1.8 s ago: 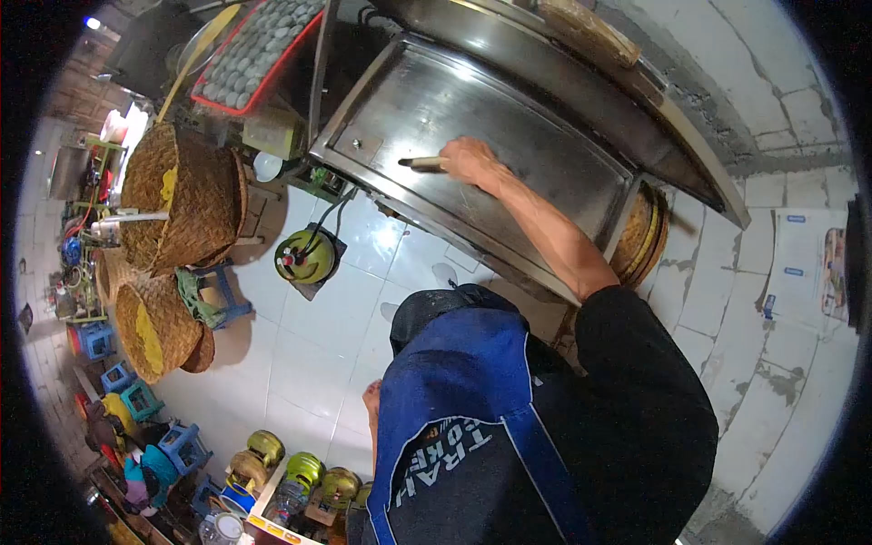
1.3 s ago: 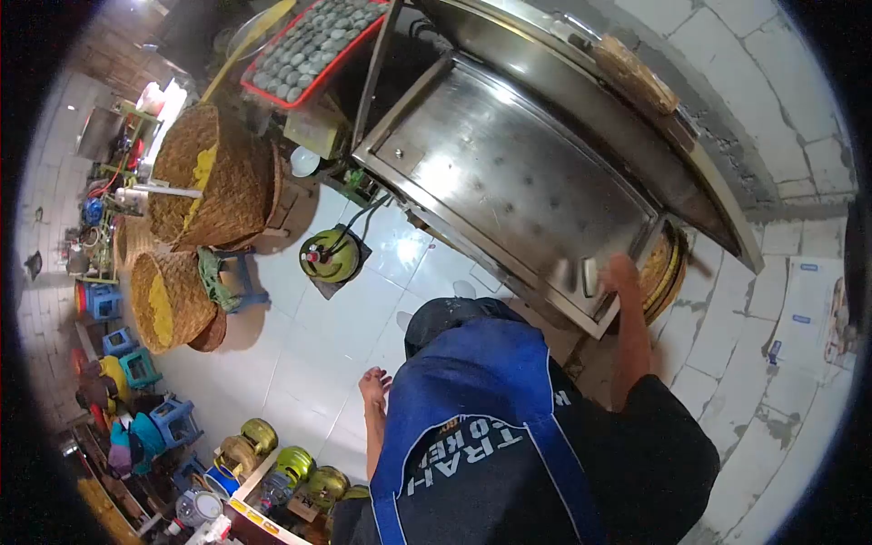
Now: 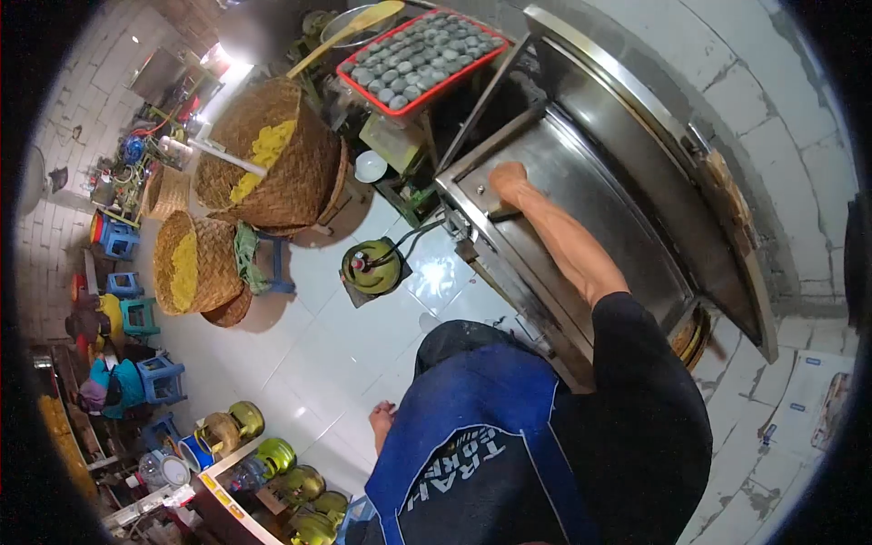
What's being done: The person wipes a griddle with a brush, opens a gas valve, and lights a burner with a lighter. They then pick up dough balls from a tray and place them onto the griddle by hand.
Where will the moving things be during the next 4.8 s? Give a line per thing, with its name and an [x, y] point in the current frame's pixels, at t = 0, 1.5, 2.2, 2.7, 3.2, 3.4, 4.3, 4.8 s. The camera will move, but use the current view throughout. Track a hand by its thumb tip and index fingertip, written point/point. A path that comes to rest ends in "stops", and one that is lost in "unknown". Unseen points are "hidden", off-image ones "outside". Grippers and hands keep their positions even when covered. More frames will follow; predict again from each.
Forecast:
wooden-handled brush: [503, 213] [363, 160] [373, 171] [373, 171] [373, 171] [373, 171] [373, 171] hidden
hinged steel griddle door: [511, 293] [511, 293] [511, 293] [511, 293] [511, 293] [511, 293] [484, 318] [536, 338]
left hand: [388, 401]/[391, 401] [335, 313]/[338, 325] [320, 323]/[323, 327] [307, 372]/[311, 369] [341, 326]/[334, 321] [345, 291]/[332, 287] [352, 298]/[345, 299] [381, 316]/[374, 312]
right hand: [500, 182]/[502, 181] [365, 161]/[366, 155] [396, 255]/[400, 252] [411, 304]/[419, 299] [502, 359]/[518, 353] [512, 341]/[524, 336] [503, 366]/[515, 360] [537, 360]/[556, 355]

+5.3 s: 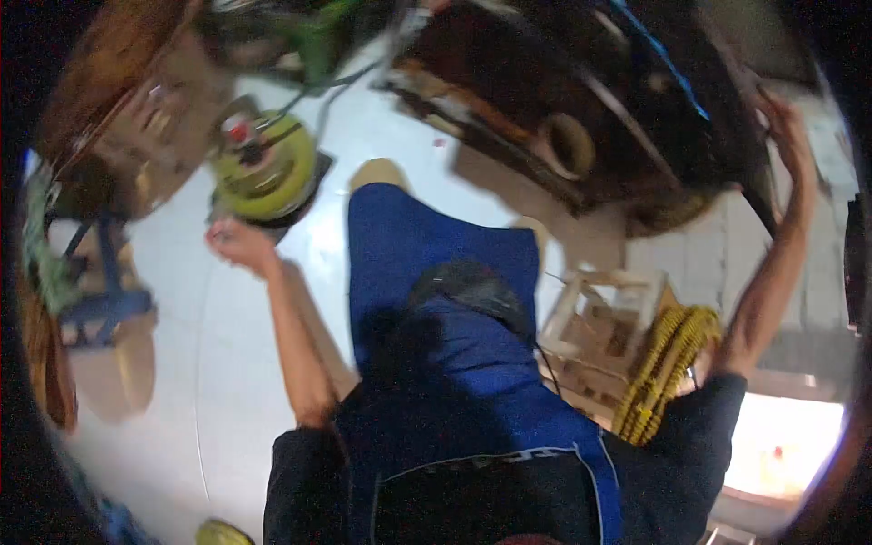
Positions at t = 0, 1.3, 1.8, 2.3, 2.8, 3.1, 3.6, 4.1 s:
hinged steel griddle door: [708, 89] [700, 59] [706, 67] [705, 68] [708, 74] [712, 77] [713, 86] [713, 79]
left hand: [230, 218]/[215, 227] [245, 119]/[228, 114] stops

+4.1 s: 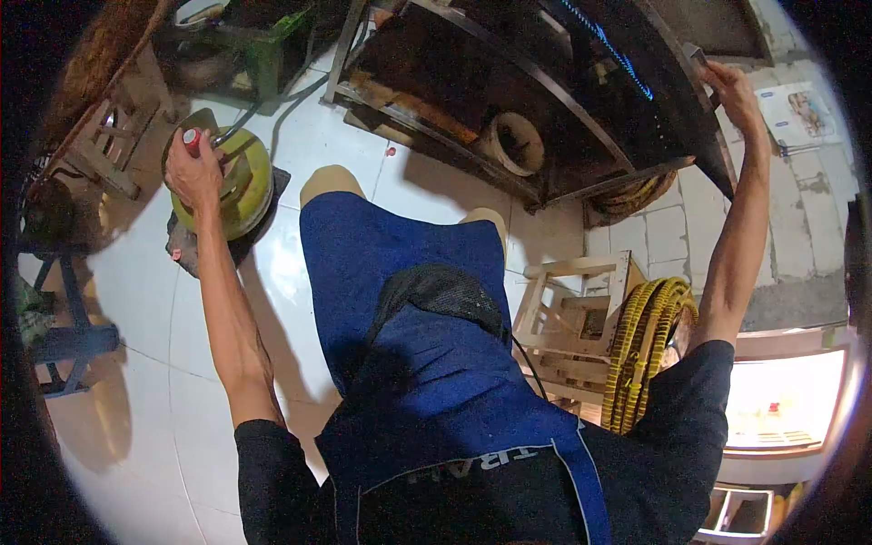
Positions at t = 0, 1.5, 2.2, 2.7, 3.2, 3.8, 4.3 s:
red gas valve knob: [192, 139] [191, 139] [192, 138] [200, 143] [208, 148] stops
hinged steel griddle door: [657, 57] [659, 56] [667, 55] [665, 71] [662, 90] [661, 82] [664, 43]

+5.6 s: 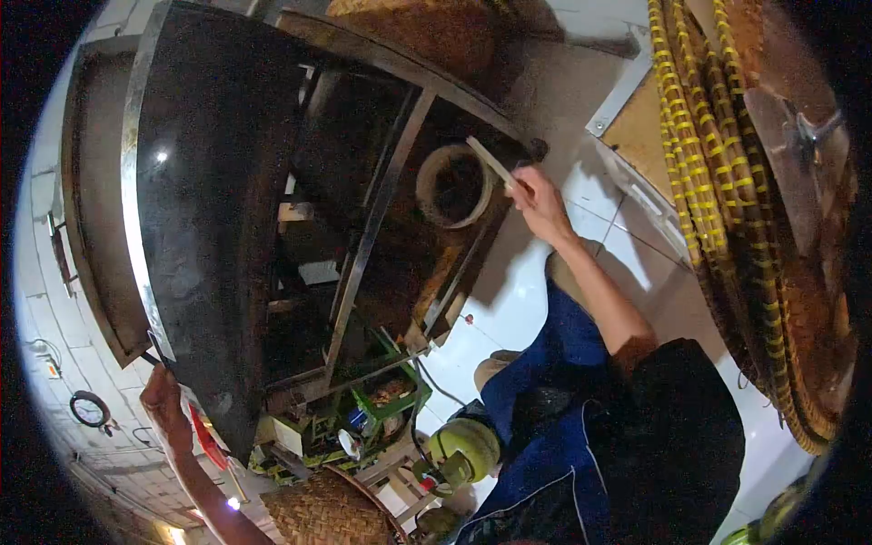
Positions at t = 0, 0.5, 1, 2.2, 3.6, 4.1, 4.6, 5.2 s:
hinged steel griddle door: [204, 225] [184, 226] [182, 228] [160, 217] [158, 217] [156, 218] [148, 219] [147, 219]
thin wooden lighting stick: [495, 165] hidden hidden hidden [312, 90] [304, 83] [296, 89] [294, 108]
left hand: [169, 379]/[165, 363] [162, 379]/[156, 360] [164, 378]/[155, 363] [157, 391]/[152, 381] [159, 392]/[152, 379] [157, 395]/[154, 390] [159, 395]/[152, 386] [152, 400]/[144, 388]
right hand: [508, 185]/[509, 181] [353, 128]/[358, 121] [336, 105]/[334, 92] [342, 109]/[333, 92] [323, 107]/[328, 94] [312, 94]/[317, 86] [298, 94]/[310, 91] [301, 122]/[309, 124]

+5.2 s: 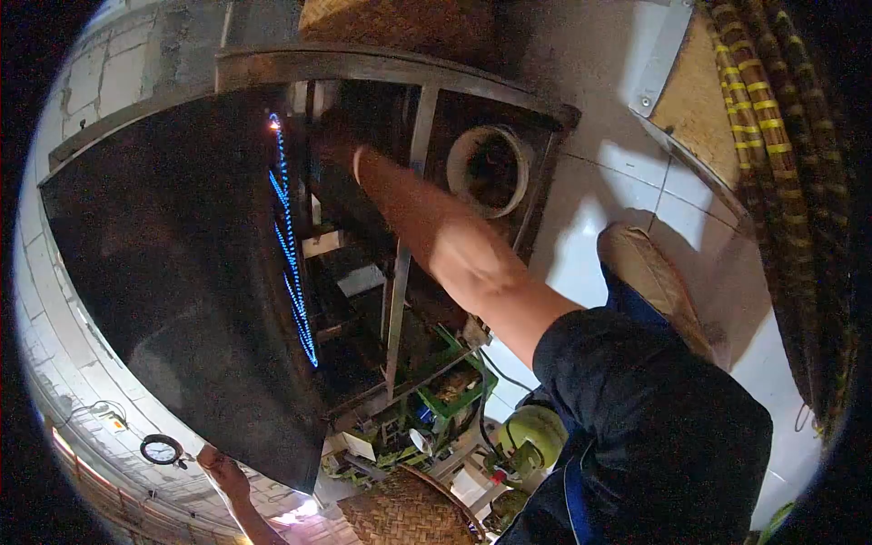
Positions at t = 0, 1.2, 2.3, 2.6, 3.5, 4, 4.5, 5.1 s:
hinged steel griddle door: [174, 286] [183, 284] [329, 261] [368, 265] [363, 239] [363, 260] stops
thin wooden lighting stick: [294, 132] [298, 143] [688, 200] [704, 182] hidden hidden hidden hidden
left hand: [218, 453]/[209, 442] [224, 447]/[216, 437] [321, 453]/[306, 437] [394, 401]/[372, 398] [400, 343]/[383, 338] [449, 358]/[417, 367] [575, 421]/[578, 426] [600, 422]/[606, 422]
right hand: [305, 145]/[316, 145] [308, 133]/[302, 148] [694, 227]/[697, 223] [708, 217]/[711, 211] [702, 182]/[703, 183] [703, 208]/[711, 188] [728, 291]/[735, 272] [630, 272]/[625, 249]

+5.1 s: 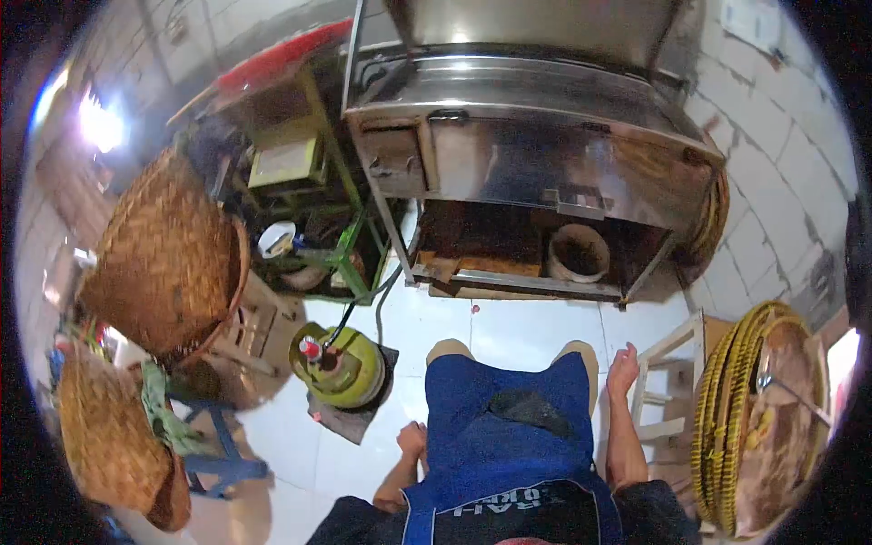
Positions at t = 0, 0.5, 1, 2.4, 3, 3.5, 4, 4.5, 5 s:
left hand: [423, 424]/[418, 431] [415, 443]/[410, 451] [375, 503]/[369, 505] [250, 16]/[236, 23] [282, 38]/[280, 38] [264, 32]/[261, 35] [274, 38]/[271, 39] [255, 34]/[248, 48] [314, 101]/[307, 119]
right hand: [622, 352]/[629, 344] [594, 286]/[596, 275] [551, 239]/[545, 232] [306, 2]/[313, 4] [290, 22]/[296, 23] [279, 26]/[289, 24] [283, 25]/[295, 24] [359, 25]/[376, 33] [413, 63]/[439, 71]

